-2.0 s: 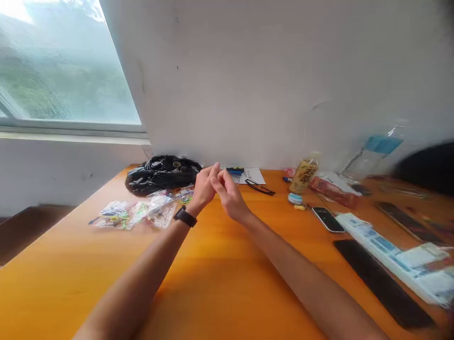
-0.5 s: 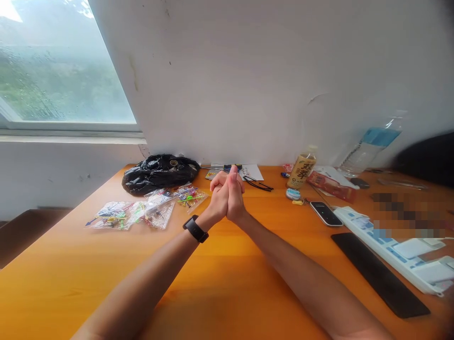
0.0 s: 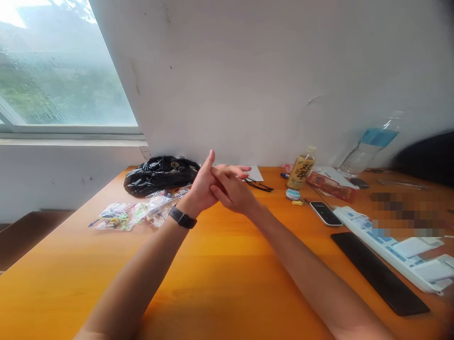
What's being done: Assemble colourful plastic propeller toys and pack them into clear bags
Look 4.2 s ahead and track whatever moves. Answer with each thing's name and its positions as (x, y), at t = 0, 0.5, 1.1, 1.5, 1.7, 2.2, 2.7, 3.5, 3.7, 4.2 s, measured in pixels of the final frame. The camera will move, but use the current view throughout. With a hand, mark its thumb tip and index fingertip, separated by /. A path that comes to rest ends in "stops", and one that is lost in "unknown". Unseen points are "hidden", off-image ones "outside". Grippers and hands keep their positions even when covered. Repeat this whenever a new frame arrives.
clear plastic bag for toy parts: (182, 194) (195, 204) (226, 199) (238, 193) (235, 199) (236, 205) (243, 209) (240, 193) (239, 193) (235, 174)
white plastic stick: hidden hidden hidden hidden hidden hidden hidden (242, 181) (239, 187) (266, 229)
white plastic disc: hidden hidden hidden hidden hidden hidden hidden (242, 182) (239, 187) (266, 229)
left hand: (217, 151)/(243, 180) (206, 202)/(200, 200) (222, 186)/(223, 187) (235, 183)/(224, 189) (231, 193)/(225, 193) (226, 207)/(231, 195) (240, 205)/(244, 196) (242, 177)/(237, 181) (235, 171)/(232, 179) (223, 176)/(219, 171)
right hand: (210, 186)/(205, 174) (226, 194)/(224, 190) (239, 207)/(228, 196) (252, 195)/(245, 190) (257, 188)/(252, 186) (248, 206)/(240, 197) (252, 198)/(252, 196) (248, 184)/(244, 182) (247, 180)/(248, 183) (248, 166)/(248, 161)

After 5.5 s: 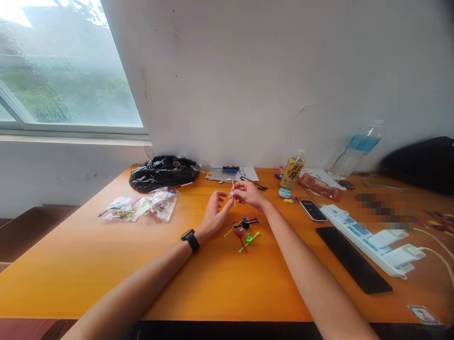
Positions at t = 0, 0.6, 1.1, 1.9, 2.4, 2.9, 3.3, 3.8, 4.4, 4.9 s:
white plastic stick: (233, 194) (217, 190) (225, 204) stops
white plastic disc: (232, 194) (212, 196) (204, 198) stops
yellow plastic stick: (230, 231) (230, 231) (230, 231) (227, 220) (215, 202) (209, 190) (212, 193) (214, 190) (221, 203) (225, 207)
yellow plastic disc: hidden hidden hidden (227, 215) (213, 199) (208, 191) (211, 194) (211, 194) (204, 203) (207, 201)
left hand: (233, 202)/(230, 198) (218, 198)/(218, 199) (207, 198)/(207, 193) (230, 216)/(231, 216) (216, 193)/(210, 200) (212, 191)/(215, 192) (217, 197)/(214, 195) (216, 198)/(215, 196) (207, 205)/(205, 199) (210, 203)/(210, 195)
right hand: (231, 194)/(233, 193) (216, 197)/(220, 197) (238, 225)/(234, 219) (229, 218)/(230, 213) (220, 190)/(221, 188) (210, 191)/(211, 189) (212, 193)/(210, 190) (213, 195)/(212, 193) (222, 203)/(226, 198) (222, 204)/(220, 198)

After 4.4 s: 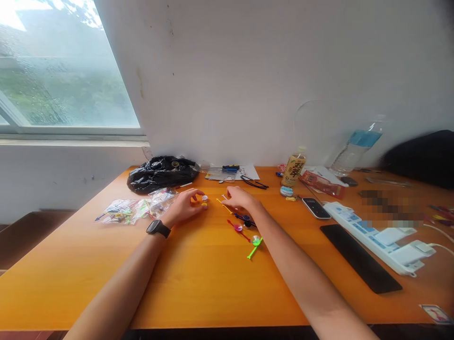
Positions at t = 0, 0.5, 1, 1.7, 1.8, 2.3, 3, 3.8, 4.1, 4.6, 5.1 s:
red plastic stick: (239, 230) (239, 230) (232, 230) (210, 188) (210, 187) (207, 184) (225, 195) (230, 202) stops
red plastic disc: (238, 229) (238, 229) (234, 225) (211, 191) (210, 191) (206, 191) (209, 201) (203, 207) stops
blue plastic stick: (243, 219) (243, 219) (243, 219) (243, 219) (243, 219) (243, 219) (243, 219) (244, 211) (223, 192) (216, 199) (223, 197)
blue plastic disc: (246, 218) (246, 218) (246, 218) (246, 218) (246, 218) (246, 218) (246, 218) (243, 212) (223, 194) (213, 197) (218, 200)
left hand: (207, 206)/(205, 200) (210, 203)/(210, 196) (210, 198)/(210, 198) (213, 194)/(212, 192) (213, 194)/(211, 189) (210, 190)/(209, 188) (213, 204)/(212, 204) (204, 200)/(203, 205) (216, 201)/(216, 193) (217, 199)/(217, 198) (221, 202)/(221, 202)
right hand: (223, 203)/(226, 198) (222, 204)/(221, 198) (236, 228)/(235, 222) (211, 191)/(213, 186) (209, 190)/(212, 184) (207, 190)/(206, 187) (219, 194)/(218, 192) (244, 218)/(246, 209) (219, 199)/(226, 193) (214, 197)/(213, 193) (219, 201)/(221, 194)

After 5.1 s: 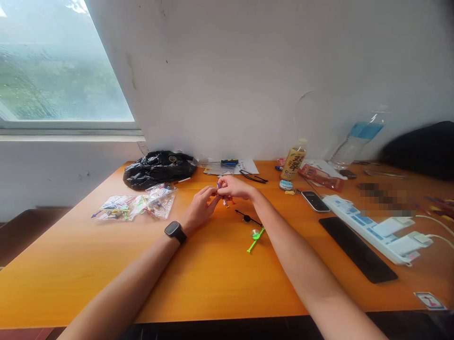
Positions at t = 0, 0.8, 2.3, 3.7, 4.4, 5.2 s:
blue plastic stick: (222, 192) (233, 192) stops
black plastic stick: (248, 217) (247, 217) (229, 196) (224, 196) stops
black plastic disc: (247, 218) (247, 217) (217, 204) (211, 196) stops
green plastic stick: (256, 240) (256, 240) (256, 240) (243, 229) (211, 187) (213, 186)
green plastic disc: (255, 234) (255, 234) (255, 234) (240, 225) (210, 186) (212, 191)
left hand: (220, 197)/(220, 196) (216, 200)/(217, 200) (217, 205)/(219, 204) (244, 231)/(245, 225) (214, 190)/(212, 184) (216, 196)/(219, 195)
right hand: (218, 195)/(219, 189) (247, 224)/(248, 212) (223, 191)/(225, 187) (230, 190)/(233, 190) (210, 187)/(209, 186) (211, 193)/(215, 191)

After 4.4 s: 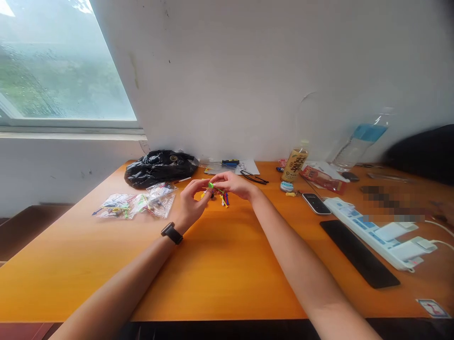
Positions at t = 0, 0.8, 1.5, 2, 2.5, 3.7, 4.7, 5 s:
red plastic stick: (227, 196) (227, 196) (227, 196) (225, 197) (221, 195) hidden hidden (211, 192)
blue plastic stick: (228, 199) (228, 199) (228, 199) (227, 197) (223, 194) hidden hidden (215, 189)
black plastic stick: (225, 196) (225, 196) (225, 196) (224, 196) hidden hidden hidden (213, 191)
green plastic stick: (211, 187) (213, 186) (230, 199) (230, 201) (223, 203) (212, 198) (211, 200) (213, 197)
green plastic disc: (211, 186) (213, 190) (212, 201) (212, 201) (212, 201) (209, 195) stops
left hand: (215, 190)/(213, 184) (217, 196)/(219, 195) (207, 202)/(208, 204) (204, 204)/(210, 193) (212, 204)/(209, 191) (209, 198)/(205, 188) (202, 185)/(203, 186) (189, 195)/(187, 181)
right hand: (211, 187)/(210, 186) (212, 193)/(215, 191) (223, 191)/(223, 186) (226, 193)/(229, 191) (219, 199)/(218, 193) (214, 195)/(212, 190) (211, 198)/(206, 197) (222, 182)/(226, 190)

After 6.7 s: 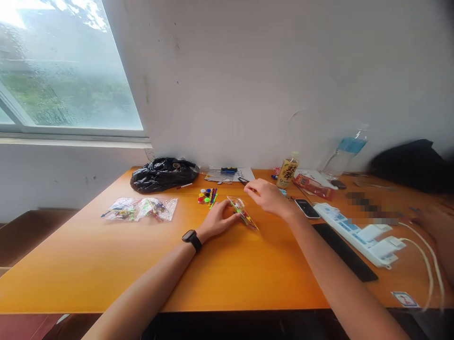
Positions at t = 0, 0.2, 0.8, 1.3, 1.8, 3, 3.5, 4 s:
clear plastic bag for toy parts: (243, 214) (246, 216) (249, 194) (243, 174) (222, 172) (224, 174) hidden hidden
black stick with disc: hidden hidden hidden (236, 210) (236, 210) (233, 191) (221, 181) (222, 190)
left hand: (240, 214)/(237, 204) (238, 212)/(237, 207) (244, 220)/(241, 214) (233, 209)/(233, 202) (220, 198)/(222, 191) (214, 184)/(216, 182) (221, 183)/(223, 181) (221, 193)/(221, 190)
right hand: (246, 190)/(245, 194) (238, 202)/(239, 200) (247, 183)/(248, 186) (255, 162)/(255, 161) (225, 162)/(224, 162) (234, 190)/(231, 189) (220, 178)/(223, 180) (219, 188)/(221, 188)

